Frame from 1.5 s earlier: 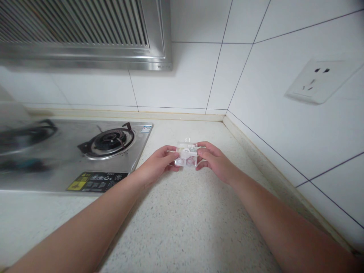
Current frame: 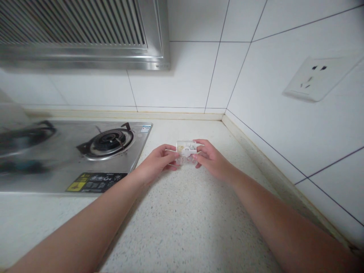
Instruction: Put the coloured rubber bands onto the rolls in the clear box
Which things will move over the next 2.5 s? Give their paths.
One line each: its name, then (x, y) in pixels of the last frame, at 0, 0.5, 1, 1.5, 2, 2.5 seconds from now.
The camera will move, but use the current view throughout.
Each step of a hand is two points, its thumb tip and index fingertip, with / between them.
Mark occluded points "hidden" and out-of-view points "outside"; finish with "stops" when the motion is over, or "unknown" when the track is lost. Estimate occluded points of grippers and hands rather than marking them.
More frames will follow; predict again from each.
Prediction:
small clear plastic box: (186, 152) (192, 148) (224, 147) hidden hidden hidden
left hand: (180, 154)/(178, 151) (179, 151)/(178, 147) (178, 155)/(179, 156) (179, 161)/(182, 161) (180, 165)/(183, 165) (183, 172)/(187, 172)
right hand: (193, 156)/(193, 143) (200, 149)/(199, 136) (233, 142)/(231, 141) (219, 158)/(218, 147) (220, 151)/(224, 141) (222, 149)/(228, 139)

